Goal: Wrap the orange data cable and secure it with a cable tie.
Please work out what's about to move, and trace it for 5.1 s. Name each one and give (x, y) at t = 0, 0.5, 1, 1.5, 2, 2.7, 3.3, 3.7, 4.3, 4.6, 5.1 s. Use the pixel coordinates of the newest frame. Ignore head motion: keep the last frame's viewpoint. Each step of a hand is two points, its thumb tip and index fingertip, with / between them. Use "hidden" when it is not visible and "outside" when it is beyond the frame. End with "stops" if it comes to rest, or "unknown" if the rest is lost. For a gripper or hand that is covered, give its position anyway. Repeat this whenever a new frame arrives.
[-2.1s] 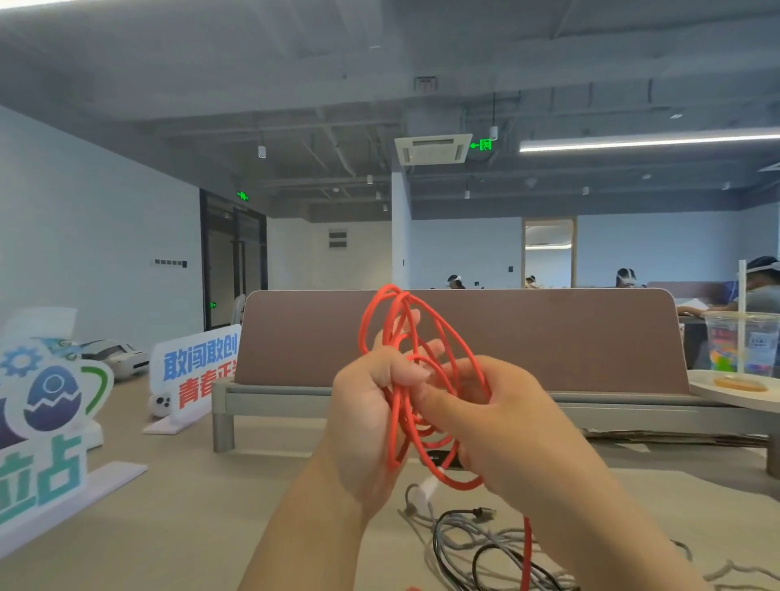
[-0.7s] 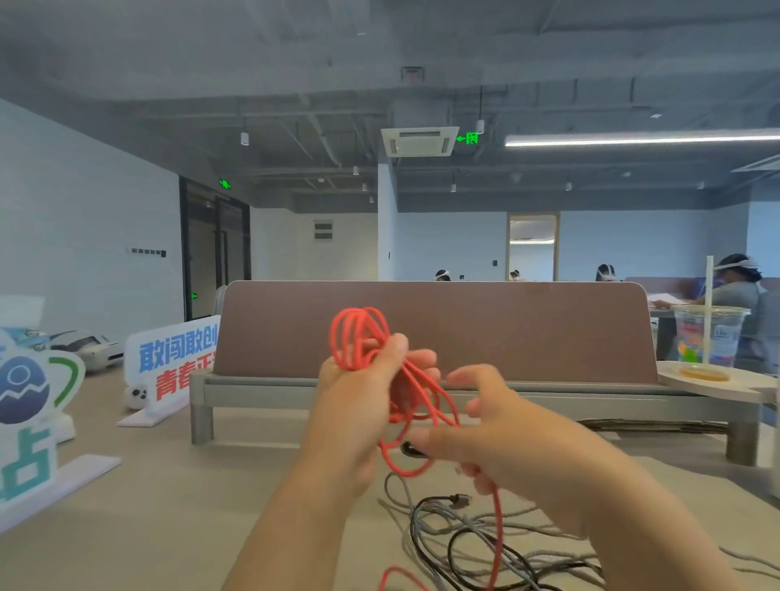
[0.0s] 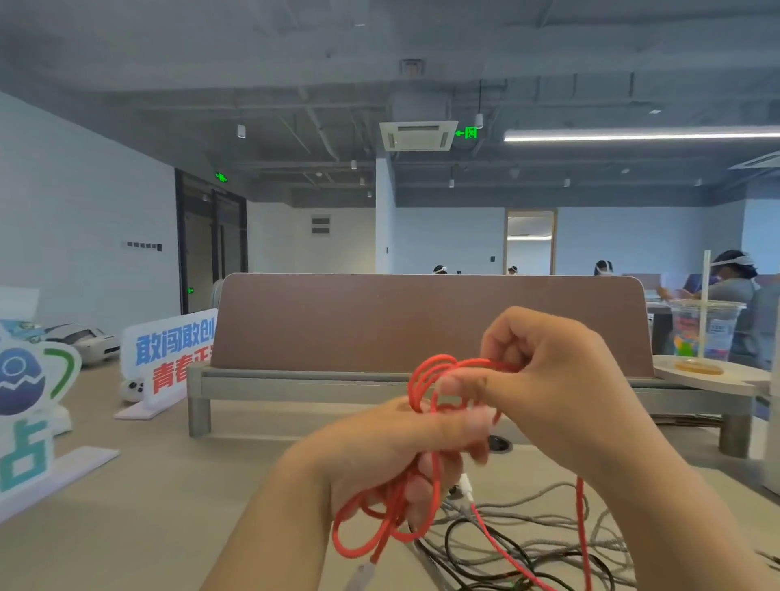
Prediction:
orange data cable: (414, 457) (382, 370) (330, 366) (398, 423) (398, 422) (395, 404) (441, 444) outside outside outside outside
left hand: (504, 421)/(483, 465) (377, 292)/(403, 336) (324, 296)/(340, 337) (463, 375)/(445, 396) (343, 331)/(459, 436) (445, 366)/(445, 377) (501, 443)/(511, 416) outside outside outside outside
right hand: (432, 388)/(483, 376) (469, 320)/(461, 344) (424, 419)/(435, 446) (453, 367)/(450, 371) (445, 384)/(485, 394) (464, 342)/(452, 345) (468, 399)/(483, 372) (699, 488)/(705, 497) outside outside outside

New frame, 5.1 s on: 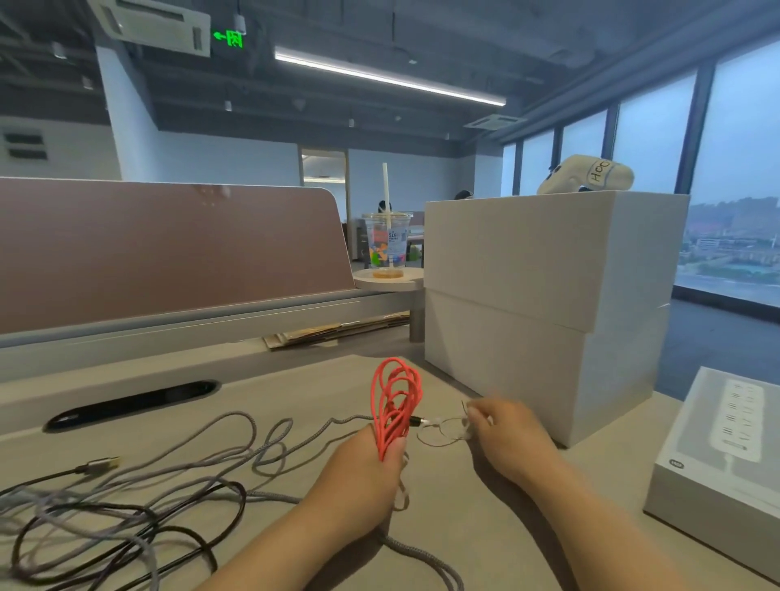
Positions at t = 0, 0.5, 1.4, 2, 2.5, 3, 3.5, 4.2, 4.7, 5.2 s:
orange data cable: (394, 414) (367, 394) (357, 386) (377, 412) (400, 409) (353, 409) (183, 497) outside outside outside
white cable tie: hidden (479, 395) (414, 373) (411, 445) (431, 433) (384, 433) outside outside outside outside
left hand: (401, 431)/(405, 450) (391, 410)/(394, 431) (374, 386)/(388, 404) (380, 435)/(386, 454) (412, 438)/(401, 457) (365, 426)/(364, 448) (182, 551)/(179, 575) outside (76, 554)/outside (87, 567)/outside
right hand: (470, 402)/(465, 426) (493, 395)/(490, 405) (399, 400)/(387, 400) (403, 459)/(395, 451) (413, 451)/(416, 435) (379, 446)/(382, 451) outside (80, 582)/outside (82, 573)/outside (105, 564)/(65, 573)

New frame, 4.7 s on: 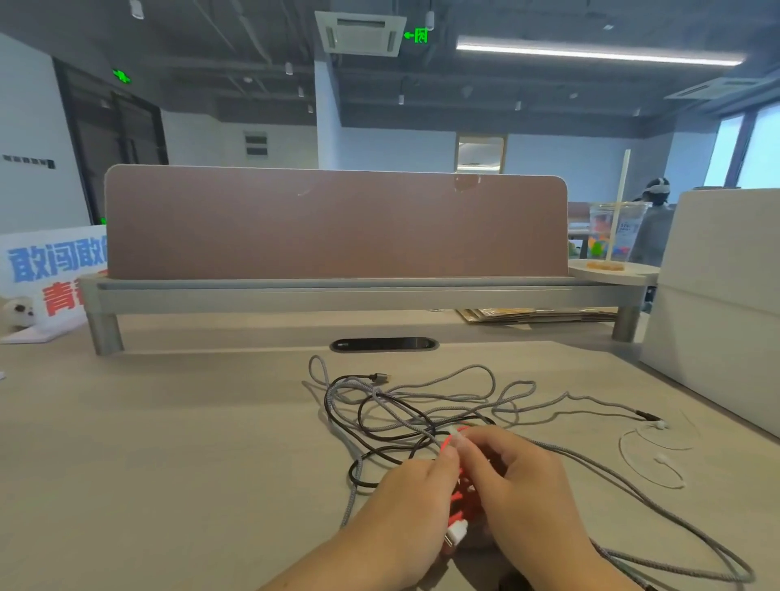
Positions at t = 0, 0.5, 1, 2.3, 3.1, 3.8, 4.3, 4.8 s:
orange data cable: (461, 490) (462, 496) (463, 496) (465, 498) (474, 497) (480, 496) stops
white cable tie: (455, 435) (463, 434) (463, 435) (466, 443) (470, 433) (474, 431) stops
left hand: (454, 424)/(479, 499) (444, 436)/(463, 486) (446, 438)/(460, 491) (450, 448)/(460, 494) (455, 446)/(465, 495) (461, 479)/(456, 457) (451, 493)/(458, 455) (458, 497)/(461, 449)
right hand: (451, 438)/(440, 451) (466, 437)/(452, 432) (468, 440)/(455, 433) (471, 447)/(457, 445) (479, 443)/(466, 428) (478, 444)/(467, 425) (477, 447)/(464, 429) (482, 441)/(472, 424)

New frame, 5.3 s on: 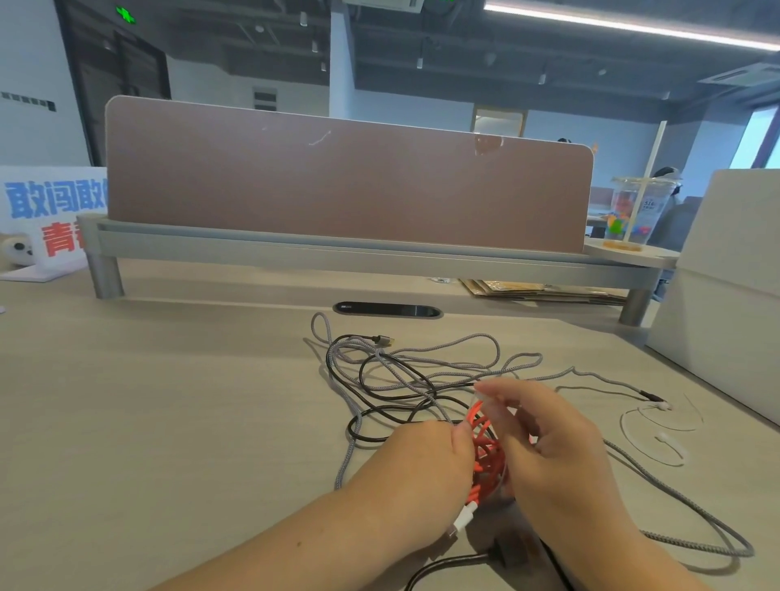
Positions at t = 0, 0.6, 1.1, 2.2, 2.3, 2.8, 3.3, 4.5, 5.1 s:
orange data cable: (485, 456) (477, 445) (475, 439) (466, 436) (466, 436) (465, 443) (465, 443) (472, 424) (464, 404)
white cable tie: (480, 395) (467, 412) (470, 412) (472, 407) (472, 407) (470, 419) (474, 405) (475, 424) (476, 415)
left hand: (458, 464)/(465, 414) (464, 400)/(466, 390) (458, 396)/(475, 403) (455, 394)/(470, 431) (455, 393)/(470, 430) (456, 398)/(476, 429) (472, 394)/(474, 432) (474, 411)/(485, 420) (470, 399)/(478, 407)
right hand: (485, 409)/(469, 389) (477, 419)/(471, 414) (478, 427)/(473, 431) (481, 423)/(476, 403) (481, 423)/(474, 405) (460, 435)/(463, 429) (468, 409)/(468, 423) (485, 397)/(506, 453) (488, 404)/(511, 445)

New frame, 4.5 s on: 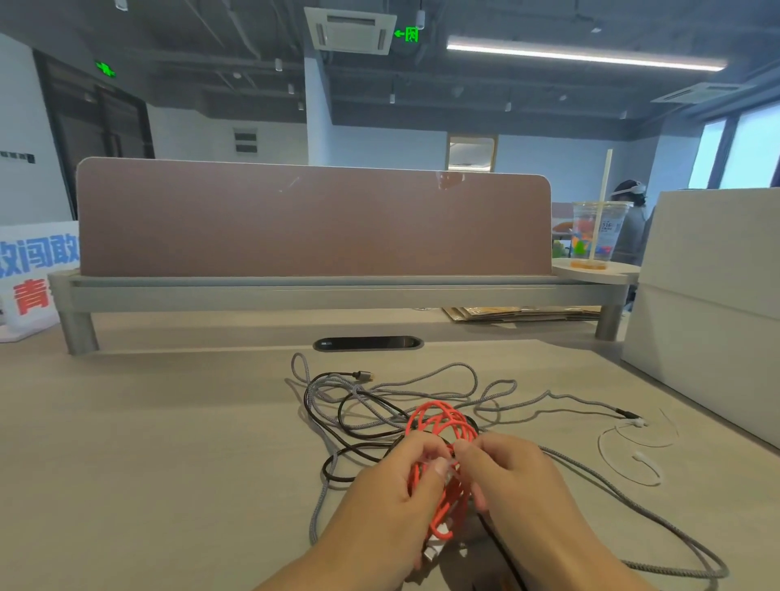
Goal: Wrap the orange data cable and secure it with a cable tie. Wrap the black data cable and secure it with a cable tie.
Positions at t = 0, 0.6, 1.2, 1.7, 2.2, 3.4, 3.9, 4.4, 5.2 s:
orange data cable: (444, 463) (434, 443) (444, 423) (441, 451) (436, 438) (441, 450) (436, 450) (345, 395) (185, 403)
white cable tie: (447, 463) (446, 454) (461, 448) (442, 468) (434, 463) (423, 479) (414, 475) (320, 424) (198, 389)
left hand: (445, 450)/(456, 459) (440, 438)/(448, 445) (462, 460)/(462, 430) (445, 488)/(434, 486) (426, 479)/(424, 475) (418, 460)/(414, 468) (420, 452)/(413, 468) (337, 376)/(350, 369) (153, 401)/(154, 370)
right hand: (457, 434)/(478, 491) (460, 441)/(481, 483) (449, 439)/(461, 489) (437, 457)/(463, 501) (425, 463)/(449, 518) (425, 498)/(463, 538) (406, 493)/(442, 559) (333, 451)/(356, 504) (364, 349)/(364, 368)

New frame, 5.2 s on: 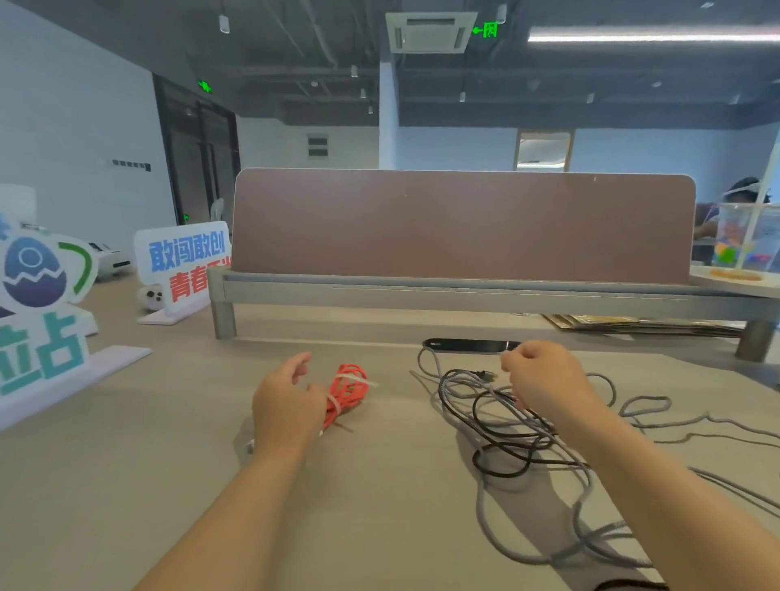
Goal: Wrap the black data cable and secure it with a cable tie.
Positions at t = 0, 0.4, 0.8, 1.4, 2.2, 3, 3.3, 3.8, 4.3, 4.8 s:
orange data cable: (341, 392) (355, 387) (358, 387) (364, 384) stops
white cable tie: (351, 380) (361, 386) (363, 382) (369, 371) stops
black data cable: (500, 426) (555, 442) (548, 376) (526, 118) (501, 259) (523, 195) (499, 206) (415, 277) (496, 273) (469, 295)
left hand: (311, 387)/(308, 359) (357, 389)/(369, 372) (445, 310)/(446, 277) (459, 174)/(442, 256) (260, 166)/(258, 158) (404, 187)/(415, 175) (458, 199)/(448, 220) (362, 193)/(380, 207) (526, 218)/(500, 274) (494, 246)/(513, 284)
right hand: (510, 354)/(506, 373) (440, 375)/(452, 393) (476, 308)/(467, 314) (538, 184)/(529, 237) (548, 269)/(545, 308) (546, 226)/(532, 279) (495, 224)/(498, 256) (482, 357)/(504, 369) (536, 236)/(522, 258) (505, 282)/(516, 317)

